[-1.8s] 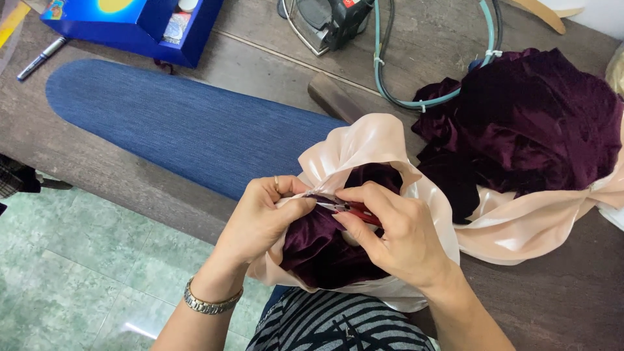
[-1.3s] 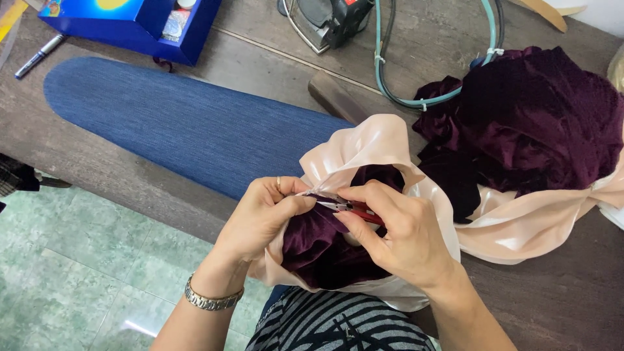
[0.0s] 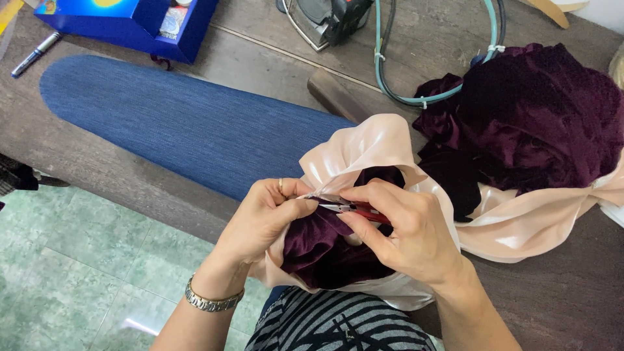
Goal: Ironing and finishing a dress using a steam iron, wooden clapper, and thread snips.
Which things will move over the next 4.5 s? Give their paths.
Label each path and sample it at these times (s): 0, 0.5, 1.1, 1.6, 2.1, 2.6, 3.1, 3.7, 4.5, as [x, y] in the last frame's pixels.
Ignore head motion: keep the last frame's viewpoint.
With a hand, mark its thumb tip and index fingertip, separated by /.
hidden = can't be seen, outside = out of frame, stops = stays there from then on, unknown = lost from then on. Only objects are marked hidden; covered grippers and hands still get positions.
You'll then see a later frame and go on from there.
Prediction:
peach satin and burgundy velvet dress: [346, 222] [346, 222] [347, 224] [348, 223] [353, 212] [342, 211] [337, 213] [336, 210] [347, 212]
red thread snips: [357, 209] [357, 210] [359, 209] [360, 209] [405, 196] [444, 185] [435, 184] [419, 207] [498, 204]
left hand: [321, 204]/[327, 204] [321, 205]/[327, 206] [322, 206]/[328, 207] [325, 210]/[330, 208] [298, 194]/[299, 183] [251, 159]/[251, 154] [242, 160]/[236, 156] [239, 158]/[232, 154] [238, 157]/[231, 154]
right hand: [344, 212]/[341, 198] [342, 214]/[338, 198] [344, 213]/[343, 198] [341, 216]/[338, 199] [393, 214]/[382, 199] [417, 173]/[407, 174] [405, 171]/[394, 170] [381, 202]/[386, 181] [455, 194]/[456, 198]

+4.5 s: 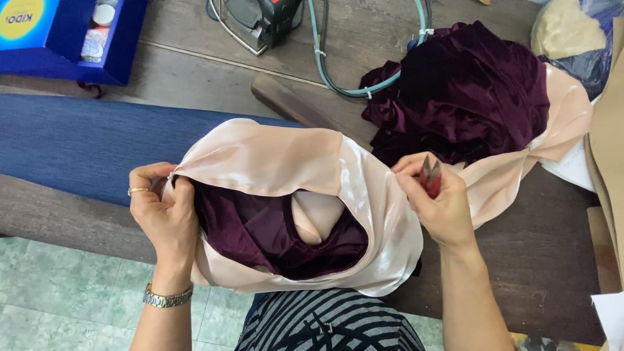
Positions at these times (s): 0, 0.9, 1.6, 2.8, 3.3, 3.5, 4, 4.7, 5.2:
peach satin and burgundy velvet dress: [297, 210] [292, 207] [295, 209] [301, 214] [300, 211] [301, 213] [287, 215] outside [293, 288]
red thread snips: [430, 177] [370, 180] [485, 184] hidden [515, 267] stops
left hand: [179, 173]/[170, 172] [179, 175]/[169, 173] [175, 176]/[170, 172] [172, 179]/[169, 173] [183, 175]/[173, 167] [205, 180]/[166, 157] [337, 204]/[345, 196] outside/[218, 350] [194, 242]/[191, 226]
right hand: [395, 175]/[396, 178] [339, 191]/[343, 192] [459, 181]/[464, 187] [515, 240]/[512, 246] [422, 198]/[415, 188] [375, 219]/[381, 228] [291, 300]/[289, 285] [474, 340]/outside [342, 289]/[343, 286]

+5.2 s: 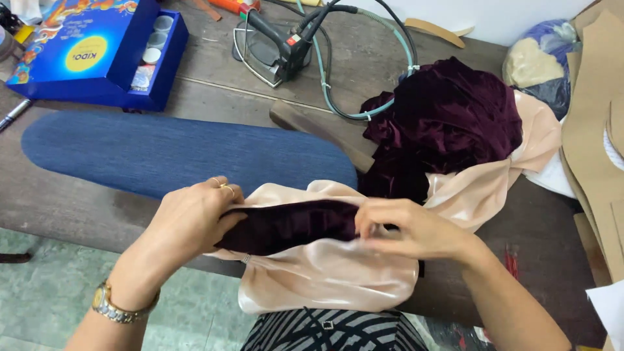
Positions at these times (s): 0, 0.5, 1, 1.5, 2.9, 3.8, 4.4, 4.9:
peach satin and burgundy velvet dress: [322, 252] [320, 245] [308, 248] [326, 221] [315, 240] [324, 213] [302, 213] [304, 214]
loose white thread: hidden hidden hidden hidden hidden hidden [261, 186] [216, 180]
left hand: [236, 219]/[234, 206] [239, 188]/[249, 182] [296, 199]/[303, 192] [352, 290]/[332, 258] [268, 189]/[257, 204] [284, 186]/[270, 186] [171, 162]/[166, 171] [163, 160]/[155, 168]
right hand: [365, 244]/[366, 242] [318, 182]/[316, 192] [268, 180]/[248, 192] [343, 123]/[350, 142] [358, 175]/[361, 173] [352, 148]/[333, 131] [302, 220]/[282, 190] [302, 219]/[283, 188]

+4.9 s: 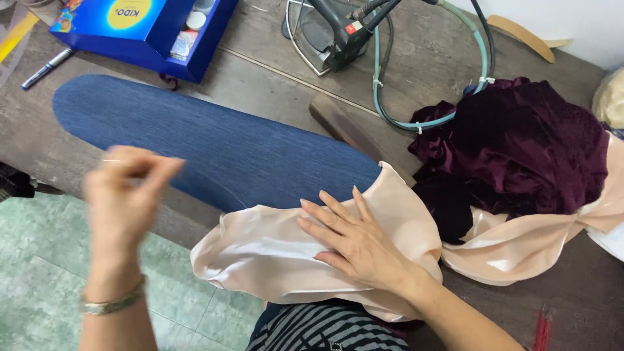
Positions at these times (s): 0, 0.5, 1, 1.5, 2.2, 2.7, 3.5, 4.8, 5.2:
peach satin and burgundy velvet dress: [317, 252] [315, 257] [312, 255] [323, 263] [350, 238] [339, 225] [343, 249] [343, 252] [335, 257]
steam iron: [328, 34] [328, 34] [328, 34] [328, 34] [328, 34] [326, 28] [400, 148] [452, 167] [404, 176]
loose white thread: [229, 191] [145, 140] [67, 92] stops
left hand: [175, 160]/[166, 167] outside [106, 128]/[97, 102] [300, 232]/[308, 202] [287, 216]/[273, 157] [292, 225]/[273, 165] [281, 210]/[272, 162] [276, 212]/[271, 164] [275, 211]/[270, 163]
right hand: [314, 254]/[299, 219] [314, 257]/[298, 221] [315, 259]/[298, 223] [318, 258]/[304, 221] [396, 78]/[388, 69] [308, 10]/[315, 13] [418, 158]/[412, 136] [466, 168]/[468, 150] [413, 187]/[429, 169]

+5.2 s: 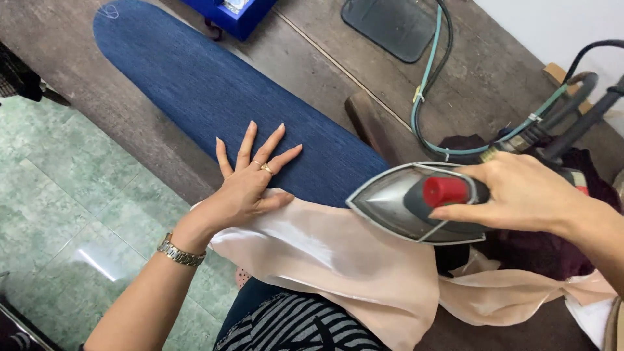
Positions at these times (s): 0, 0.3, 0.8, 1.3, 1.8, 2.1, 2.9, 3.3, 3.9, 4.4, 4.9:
peach satin and burgundy velvet dress: [336, 258] [327, 264] [321, 257] [322, 251] [289, 230] [319, 253] [346, 302] [348, 313] [353, 279] [352, 286] [349, 310]
steam iron: [427, 202] [373, 193] [418, 193] [453, 93] [386, 31] [387, 44] stops
left hand: [291, 197]/[299, 149] [269, 194]/[290, 152] [262, 193]/[286, 146] [261, 192]/[285, 145] [260, 194]/[281, 143] [280, 198]/[294, 165] [322, 280]/[315, 265] [326, 266]/[307, 274] [312, 232]/[296, 244] [324, 239]/[315, 241] [337, 289]/[325, 286]
right hand: [435, 216]/[454, 203] [358, 213]/[402, 191] [424, 215]/[439, 187] [446, 54]/[468, 68] [382, 1]/[390, 7] [399, 66]/[398, 58] [350, 277]/[346, 247] [375, 293]/[375, 293] [446, 227]/[443, 234] [408, 228]/[398, 228] [403, 267]/[401, 270]

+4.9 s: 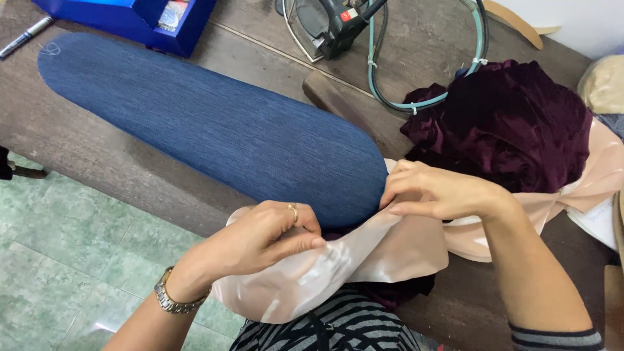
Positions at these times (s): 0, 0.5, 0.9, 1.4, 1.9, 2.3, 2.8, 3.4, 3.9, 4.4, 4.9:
peach satin and burgundy velvet dress: [346, 261] [352, 233] [344, 230] [342, 229] [339, 226] [330, 227] [321, 225] [324, 218] [325, 223] [322, 236] [326, 245]
steam iron: [325, 23] [325, 23] [325, 23] [325, 23] [325, 23] [325, 23] [325, 23] [323, 18] [342, 21] [396, 162] [385, 179]
left hand: [324, 239]/[314, 243] [314, 204]/[296, 214] [296, 190]/[290, 178] [291, 185]/[288, 171] [295, 181]/[273, 131] [296, 181]/[277, 119] [284, 187]/[277, 116] [282, 196]/[279, 118] [279, 191]/[277, 117] [284, 193]/[282, 119] [282, 193]/[281, 121]
right hand: [388, 209]/[388, 214] [384, 159]/[399, 165] [379, 169]/[391, 163] [386, 146]/[377, 126] [396, 172]/[390, 142] [332, 231]/[315, 191] [331, 216]/[311, 187] [313, 0]/outside outside/[343, 0] [401, 157]/[400, 147] [388, 199]/[415, 175]

